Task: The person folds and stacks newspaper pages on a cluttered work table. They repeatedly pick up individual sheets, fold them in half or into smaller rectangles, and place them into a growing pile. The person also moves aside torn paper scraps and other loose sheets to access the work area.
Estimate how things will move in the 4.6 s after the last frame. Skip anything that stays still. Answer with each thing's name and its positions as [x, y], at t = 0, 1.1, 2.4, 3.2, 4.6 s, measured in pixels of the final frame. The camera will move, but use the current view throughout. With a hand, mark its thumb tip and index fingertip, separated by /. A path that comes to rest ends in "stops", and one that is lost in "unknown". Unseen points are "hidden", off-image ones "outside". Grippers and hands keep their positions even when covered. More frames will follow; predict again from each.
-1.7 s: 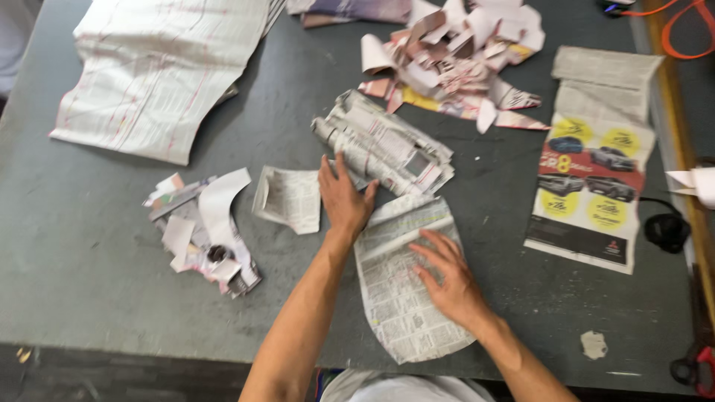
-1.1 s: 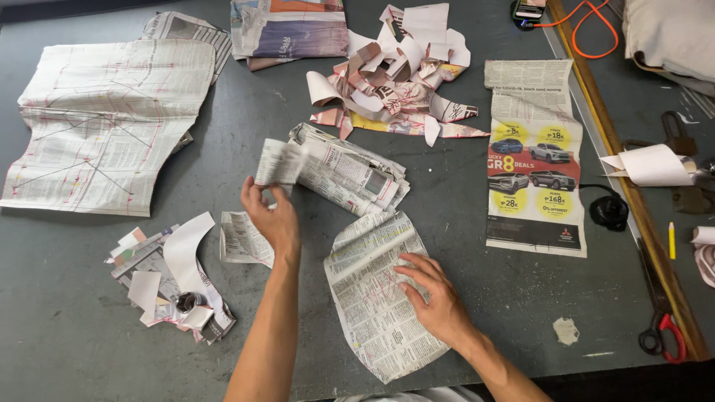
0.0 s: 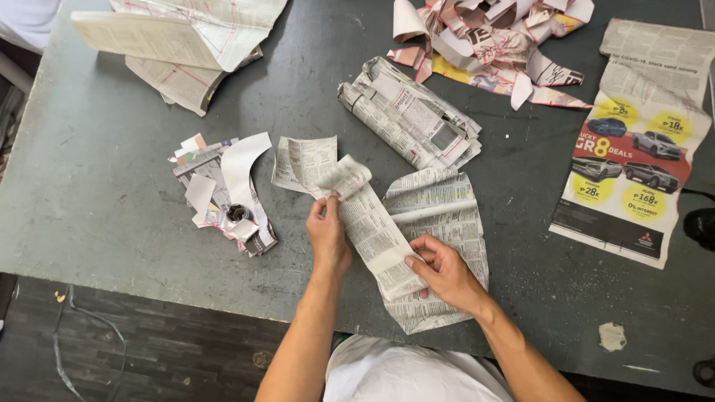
long newspaper strip: [371, 229] [431, 230] [446, 189] [570, 181] [407, 216]
small curled newspaper cutout: [304, 163] [304, 163] [304, 163] [328, 165] [365, 204]
left hand: [334, 193]/[340, 194] [333, 270]/[350, 260] [305, 180]/[299, 173] [316, 164]/[310, 163] [348, 225]/[347, 228]
right hand: [406, 262]/[403, 256] [528, 227]/[522, 213] [532, 211]/[530, 201] [627, 241]/[635, 231] [425, 265]/[422, 247]

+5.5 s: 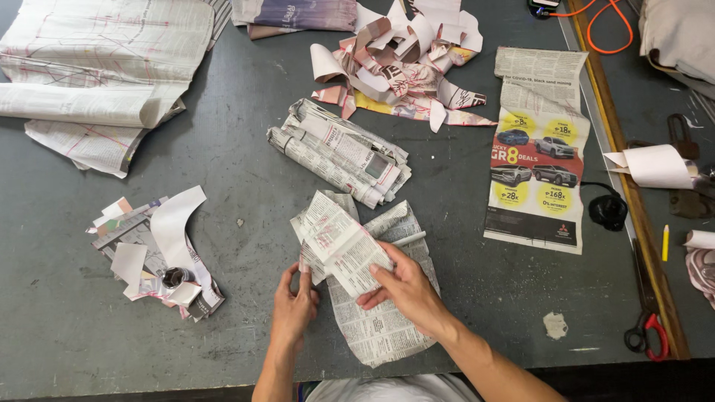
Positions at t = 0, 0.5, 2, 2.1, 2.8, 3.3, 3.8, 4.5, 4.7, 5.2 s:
long newspaper strip: [344, 242] [327, 204] [282, 176] [296, 198] [279, 244] [241, 164] [227, 165] [231, 170] stops
small curled newspaper cutout: [318, 240] [324, 250] [301, 254] [289, 250] [279, 208] [260, 184] [244, 153] stops
rolled bundle of newspaper cutouts: [340, 153] [340, 153] [340, 153] [340, 153] [340, 153] [340, 153] [340, 153] [353, 126] [348, 119] [337, 124]
curled newspaper sheets with colorful edge: hidden hidden hidden hidden hidden hidden hidden [332, 117] [323, 118] [285, 136]
left hand: [309, 270]/[305, 265] [324, 274]/[330, 275] [293, 278]/[293, 274] [287, 273]/[291, 265] [266, 231]/[258, 217] [240, 189]/[199, 162] [265, 192]/[253, 169] [337, 152]/[309, 127] [322, 134]/[323, 136] [299, 167]/[300, 156]
right hand: [371, 266]/[362, 245] [337, 210]/[328, 184] [300, 206]/[285, 185] [320, 249]/[309, 232] [333, 306]/[322, 285] [345, 211]/[341, 198] [416, 214]/[410, 204] [358, 150]/[363, 147] [336, 151]/[339, 148] [345, 157]/[346, 120]

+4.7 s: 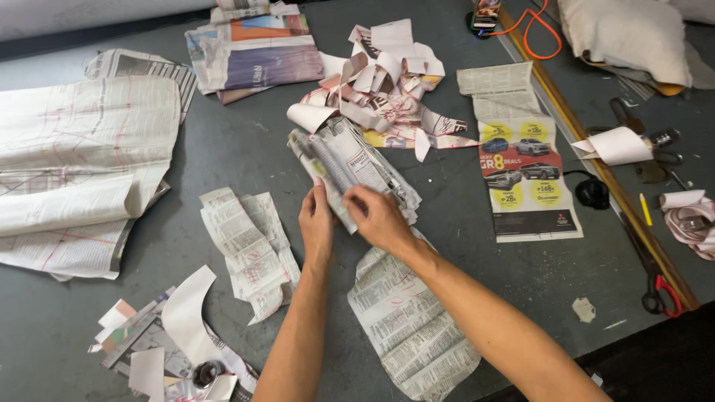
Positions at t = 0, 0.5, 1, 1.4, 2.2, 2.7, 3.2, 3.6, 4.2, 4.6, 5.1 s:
long newspaper strip: [244, 255] [244, 255] [244, 255] [244, 255] [244, 255] [244, 255] [244, 255] hidden hidden hidden [296, 286]
rolled bundle of newspaper cutouts: [355, 175] [355, 180] [408, 165] [405, 171] stops
prima donna newspaper cutout: hidden [321, 214] [332, 205] [338, 197] [350, 164] [398, 140] [287, 106] [207, 258] [264, 226] [269, 227] [263, 221]
red-lined Korean newspaper cutout: hidden hidden [398, 159] [394, 175] stops
curled newspaper sheets with colorful edge: [318, 176] [280, 203] [271, 206] [274, 203] [295, 217] [303, 210] [303, 210] [303, 210] [310, 190] [316, 198] [317, 213]
left hand: [320, 192]/[318, 192] [304, 230]/[300, 219] [292, 233]/[280, 221] [303, 223]/[292, 217] [290, 230]/[243, 213] [390, 264]/[372, 240] [280, 272]/[264, 258] [215, 311]/[209, 296] [270, 276]/[227, 274] [285, 271]/[236, 272] [272, 256]/[227, 278]
right hand: [346, 207]/[347, 203] [351, 209]/[344, 174] [396, 185]/[397, 154] [319, 222]/[323, 200] [366, 153]/[366, 148] [404, 97]/[403, 102] [301, 108]/[285, 100] [240, 297]/[225, 297] [333, 222]/[331, 188] [344, 236]/[325, 204] [311, 187]/[297, 167]

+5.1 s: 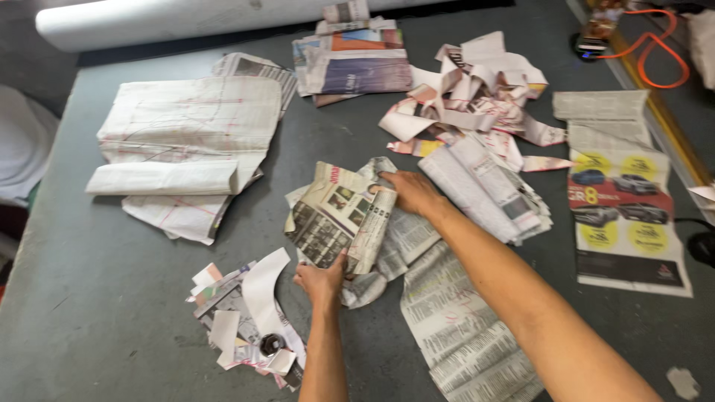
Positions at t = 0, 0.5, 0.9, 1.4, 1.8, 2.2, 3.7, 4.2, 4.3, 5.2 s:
long newspaper strip: [360, 285] [365, 285] [363, 307] [370, 308] [342, 284] [370, 273] [363, 286] [372, 285] [370, 289] [373, 252]
prima donna newspaper cutout: [341, 218] [355, 215] [367, 227] [361, 238] [313, 227] [385, 164] [382, 231] [383, 228] [389, 231] [371, 139]
curled newspaper sheets with colorful edge: [393, 218] [397, 206] [364, 183] [400, 182] stops
left hand: [344, 252]/[302, 264] [352, 251]/[331, 258] [346, 259]/[318, 255] [342, 256]/[315, 248] [278, 250]/[271, 236] [334, 203]/[331, 183] [348, 231]/[324, 217] [355, 231]/[333, 218] stops
right hand: [390, 194]/[380, 174] [383, 179]/[371, 152] [387, 180]/[389, 165] [377, 214]/[381, 202] [414, 227]/[408, 215] [382, 283]/[381, 274] [418, 226]/[421, 228] [416, 237]/[400, 211] [421, 249]/[395, 219] [410, 113]/[403, 105]

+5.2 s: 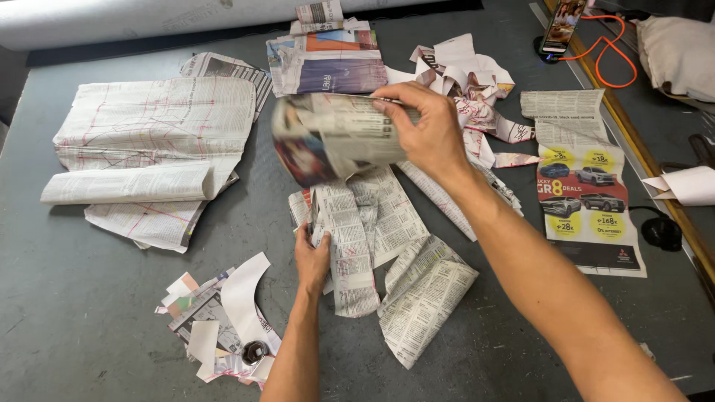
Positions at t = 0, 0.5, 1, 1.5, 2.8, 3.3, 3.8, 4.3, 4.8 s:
rounded classifieds cutout: [425, 299] [425, 299] [425, 299] [425, 299] [425, 299] [425, 299] [428, 307] [431, 293] [475, 310]
long newspaper strip: [349, 251] [368, 268] stops
rolled bundle of newspaper cutouts: [464, 199] [464, 199] [464, 199] [464, 199] [464, 199] [464, 199] [464, 199] [458, 184] [461, 175]
prima donna newspaper cutout: [341, 136] [351, 193] [366, 224] [362, 201] [352, 172] [348, 192] [335, 182] [354, 181] [354, 181]
red-lined Korean newspaper cutout: [445, 201] [445, 201] [445, 201] [445, 201] [445, 201] [445, 201] [445, 201] [454, 185] [450, 180]
left hand: [326, 235]/[308, 221] [320, 229]/[319, 223] [334, 222]/[304, 211] [338, 241]/[308, 201] [346, 226]/[343, 203] [348, 226]/[336, 200] [353, 223]/[328, 202] [396, 220]/[377, 199] [498, 299]/[485, 269]
right hand: [379, 110]/[371, 102] [376, 237]/[368, 230] [366, 273]/[384, 264] [351, 219]/[347, 189] [336, 165]/[328, 144] [342, 178]/[341, 157] [407, 269]/[406, 246] [499, 199]/[504, 186] [499, 193]/[506, 184]

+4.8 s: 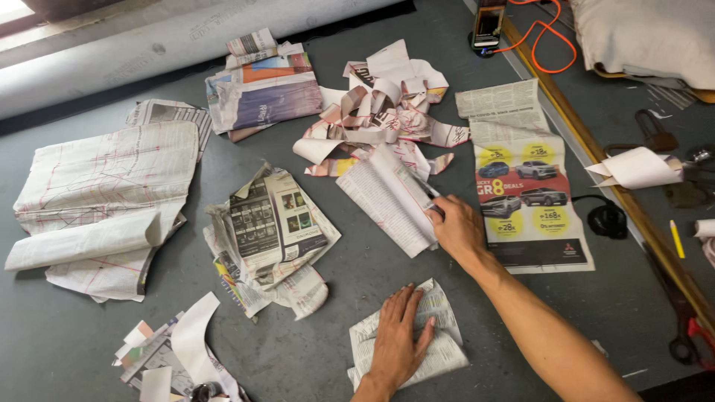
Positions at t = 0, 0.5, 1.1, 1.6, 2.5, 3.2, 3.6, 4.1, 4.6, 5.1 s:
rolled bundle of newspaper cutouts: [391, 199] [414, 208] [432, 194] [442, 195] [440, 193] [439, 191] [453, 197] [445, 194] stops
red-lined Korean newspaper cutout: [385, 203] [344, 243] [345, 255] [338, 230] [282, 243] stops
small gray newspaper cutout: hidden hidden hidden hidden hidden [413, 200] [406, 221] [326, 220] [258, 246] [258, 246]
left hand: [432, 321]/[418, 290] [353, 250]/[345, 247] [313, 300]/[299, 288] [304, 252]/[292, 228] [274, 295]/[238, 289] [346, 254]/[330, 239] [398, 240]/[378, 232] [306, 248]/[288, 233] [275, 274]/[284, 277] [345, 275]/[353, 275]
right hand: [429, 211]/[434, 202] [380, 278]/[373, 261] [428, 232]/[408, 200] [428, 235]/[417, 203] [427, 234]/[434, 187] [430, 224]/[431, 199] [418, 259]/[411, 245] [453, 232]/[449, 202] [451, 221]/[453, 215] [459, 218]/[467, 208]

